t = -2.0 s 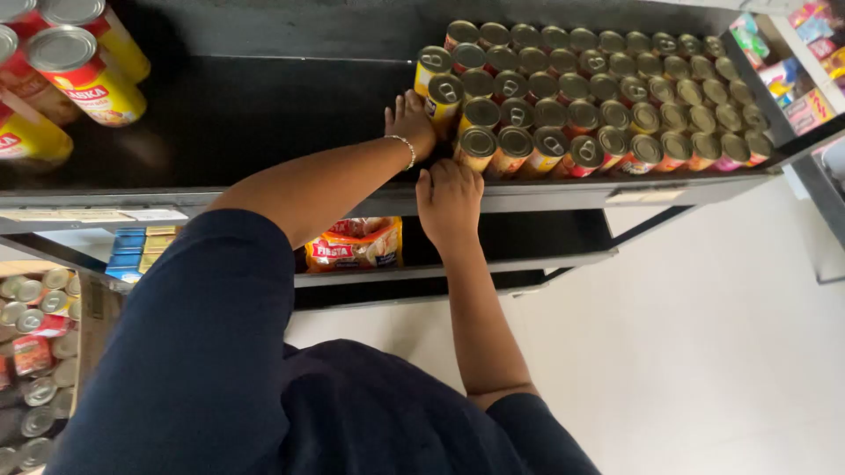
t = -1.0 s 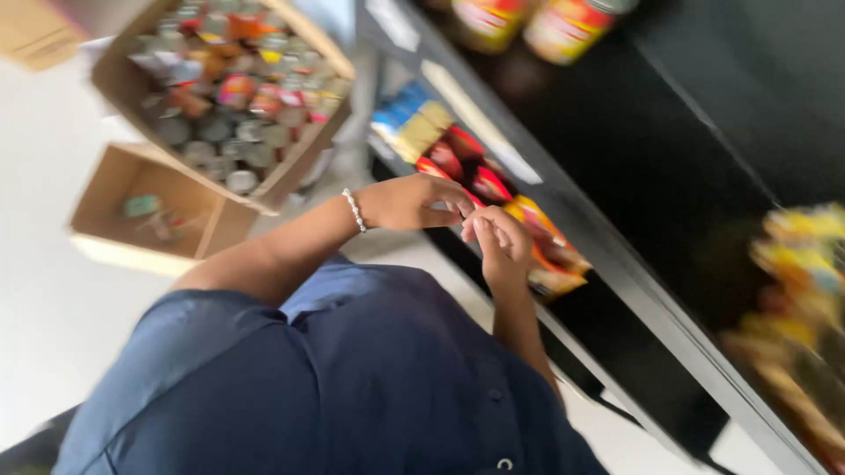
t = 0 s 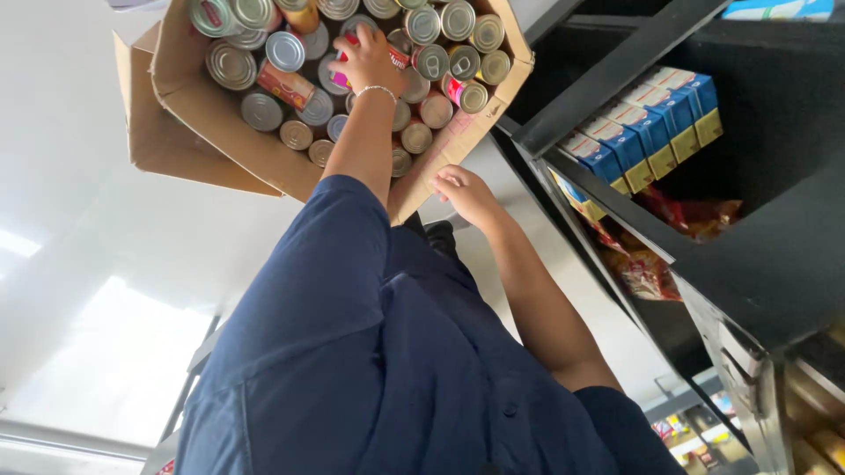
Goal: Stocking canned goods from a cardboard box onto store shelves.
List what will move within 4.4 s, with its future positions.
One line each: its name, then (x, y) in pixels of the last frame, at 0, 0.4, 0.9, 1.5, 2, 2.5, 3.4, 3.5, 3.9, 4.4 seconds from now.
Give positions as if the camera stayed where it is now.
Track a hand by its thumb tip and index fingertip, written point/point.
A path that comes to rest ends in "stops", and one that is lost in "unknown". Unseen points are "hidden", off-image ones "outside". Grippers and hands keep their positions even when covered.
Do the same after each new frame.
red Hunt's pull-tab can: (393, 57) (408, 86) (488, 168) (434, 242) (419, 247) (417, 241) (483, 278) (515, 304) (695, 474) outside
pink and red can: (346, 63) (368, 72) (431, 162) (415, 200) (399, 212) (401, 204) (475, 238) (507, 259) (693, 408) outside
orange-brown labelled can: (285, 84) (285, 84) (285, 84) (285, 84) (303, 88) (320, 126) (388, 251) (428, 319) outside outside
red can with bluish silver lid: (285, 51) (285, 51) (285, 51) (285, 51) (285, 51) (285, 51) (392, 168) (446, 222) outside outside
left hand: (402, 87)/(375, 33) (414, 97)/(394, 62) (433, 121)/(447, 121) (402, 159)/(413, 148) (339, 81)/(277, 68) (349, 120)/(329, 87) (420, 212)/(416, 159) (428, 265)/(448, 211) (602, 446)/(676, 417) outside
right hand: (435, 181)/(434, 185) (453, 168)/(457, 155) (463, 189)/(472, 154) (434, 259)/(406, 220) (427, 267)/(400, 228) (424, 264)/(399, 221) (471, 294)/(458, 250) (492, 311)/(485, 267) (603, 423)/(640, 398) outside

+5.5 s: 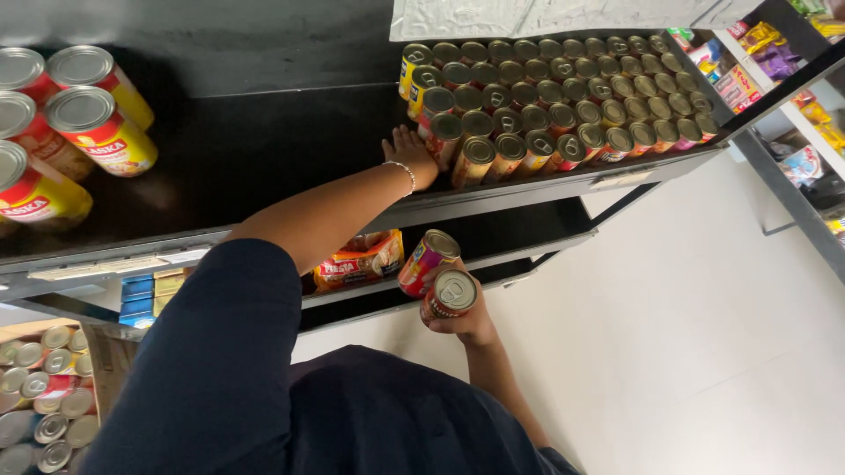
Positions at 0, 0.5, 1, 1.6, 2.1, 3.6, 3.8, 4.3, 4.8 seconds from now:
red Hunt's pull-tab can: (450, 294) (467, 246) (483, 234) (410, 157) (377, 113) hidden hidden hidden hidden
pink and red can: (429, 263) (446, 213) (424, 165) stops
red pull-tab can: (94, 405) (94, 405) (94, 405) (94, 405) (94, 405) (94, 405) (94, 405) (126, 403) (128, 411)
orange-red can with plain lid: (66, 403) (66, 403) (66, 403) (66, 403) (66, 403) (66, 403) (66, 403) (85, 407) (90, 408)
left hand: (441, 157)/(413, 129) (429, 235)/(468, 185) (430, 186)/(427, 136) (413, 210)/(413, 149) (380, 141)/(369, 115) (151, 450)/(142, 440) (148, 434)/(110, 419) (151, 398)/(108, 393) (143, 412)/(127, 400)
right hand: (433, 332)/(430, 277) (444, 279)/(451, 226) (467, 248)/(475, 212) (390, 178)/(417, 130) (363, 200)/(358, 189) (102, 449)/(87, 445) (148, 435)/(144, 423) (183, 426)/(195, 420) (194, 395)/(203, 402)

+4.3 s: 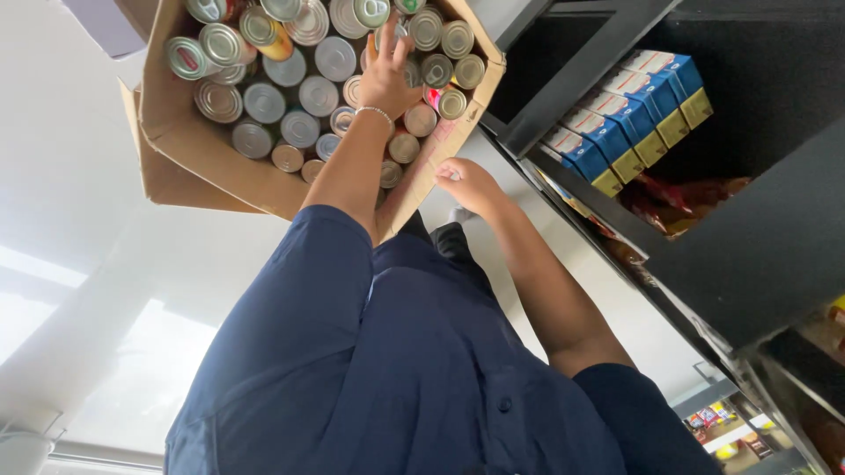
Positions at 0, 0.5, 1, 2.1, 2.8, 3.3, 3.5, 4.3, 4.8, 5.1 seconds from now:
red pull-tab can: (408, 73) (411, 74) (487, 186) (495, 231) (534, 430) outside outside outside outside outside
orange-red can with plain lid: (391, 40) (399, 41) (479, 150) (497, 191) (552, 336) (688, 415) (721, 470) (727, 441) (727, 427) outside
yellow pull-tab can: (436, 70) (436, 70) (436, 70) (437, 77) hidden hidden hidden outside outside outside
pink and orange can: (445, 102) (445, 102) (445, 102) (451, 107) (453, 292) (701, 468) outside outside outside outside
left hand: (421, 90)/(409, 42) (407, 96)/(408, 64) (477, 214)/(484, 179) (437, 127)/(455, 97) (421, 273)/(468, 245) (684, 451)/(714, 400) outside (835, 306)/outside (841, 360)/outside outside
right hand: (435, 181)/(437, 175) (458, 159)/(449, 161) (473, 142)/(445, 153) (494, 172)/(461, 182) (558, 281)/(507, 273) (669, 373)/(637, 359) (704, 427)/(683, 410) (714, 419)/(707, 406) (713, 412)/(709, 405) (772, 437)/(786, 427)

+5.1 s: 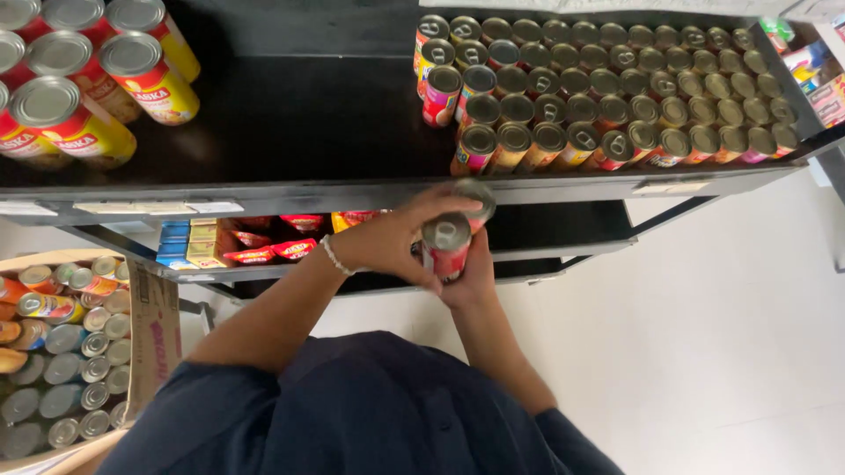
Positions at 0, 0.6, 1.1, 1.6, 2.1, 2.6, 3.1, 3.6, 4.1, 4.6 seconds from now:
red pull-tab can: (448, 243) (413, 126) (416, 134) (422, 149) (436, 150) (443, 189) stops
orange-red can with plain lid: (469, 206) hidden hidden (434, 153) stops
left hand: (431, 301)/(475, 201) (420, 138)/(428, 85) (429, 150)/(421, 92) (413, 175)/(419, 107) (413, 164)/(419, 141) (240, 294)/(247, 272) (140, 470)/(144, 451) (15, 473)/outside (16, 460)/outside outside
right hand: (476, 213)/(447, 201) (447, 139)/(421, 134) (452, 172)/(471, 149) (450, 185)/(469, 155) (446, 196)/(465, 163) (293, 315)/(287, 319) (66, 449)/(63, 455) outside outside (22, 422)/(31, 452)

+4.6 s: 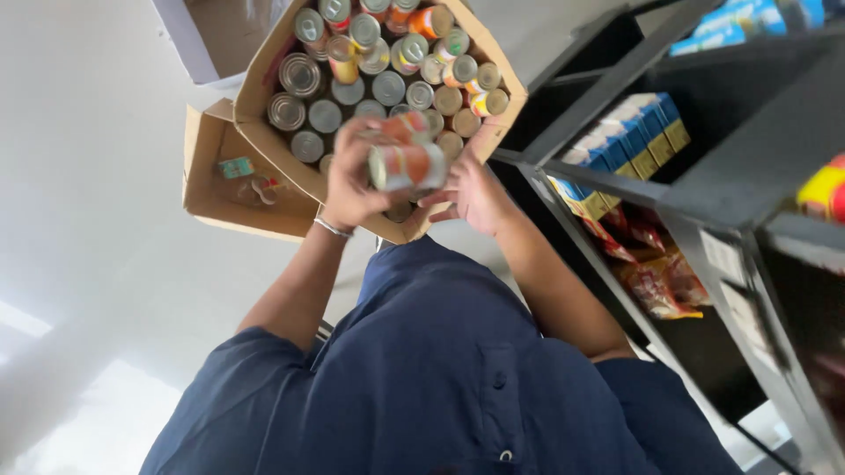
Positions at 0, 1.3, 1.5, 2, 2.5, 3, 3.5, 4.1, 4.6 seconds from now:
white and orange can: (400, 129) outside outside outside outside outside outside outside outside
white and orange can: (407, 166) outside outside outside outside outside outside outside outside
left hand: (405, 197)/(393, 144) outside outside outside outside outside outside (840, 378)/outside outside
right hand: (469, 147)/(430, 161) outside outside (842, 415)/outside (844, 422)/outside (833, 417)/outside (831, 416)/outside (827, 410)/outside (830, 417)/outside

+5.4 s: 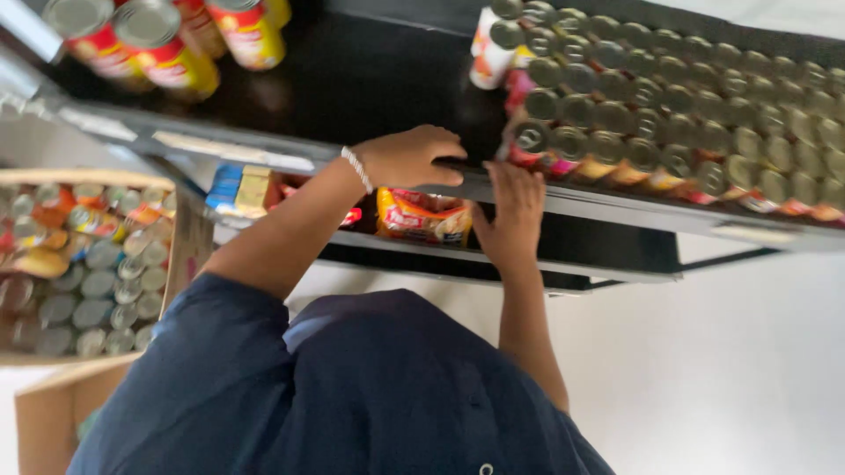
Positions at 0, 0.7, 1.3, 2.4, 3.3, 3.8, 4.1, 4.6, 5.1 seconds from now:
orange can with plain lid: hidden outside (151, 233) (143, 220) (175, 229) (159, 235) (164, 245) (170, 232) (235, 194)
orange can with plain lid: hidden (78, 198) (78, 198) (107, 188) (141, 202) (124, 210) (130, 222) (131, 202) (175, 140)
yellow can with tomato picture: hidden (127, 206) (127, 206) (127, 206) (202, 232) (189, 259) (196, 275) (164, 244) (95, 164)
green-labelled can with green lid mark: hidden hidden (115, 215) (115, 215) (115, 215) (128, 234) (129, 239) (97, 210) outside
left hand: (456, 185)/(461, 161) (138, 304)/(149, 289) (203, 241)/(170, 226) (197, 260)/(195, 233) (225, 241)/(211, 227) (208, 269)/(169, 245) (200, 275)/(173, 251) (180, 249)/(166, 235) (91, 188)/(111, 149)
right hand: (473, 204)/(491, 166) (173, 310)/(164, 309) (176, 262)/(173, 258) (217, 234)/(207, 262) (238, 234)/(219, 261) (226, 242)/(207, 268) (228, 249)/(214, 276) (231, 232)/(215, 259) (275, 161)/(247, 200)

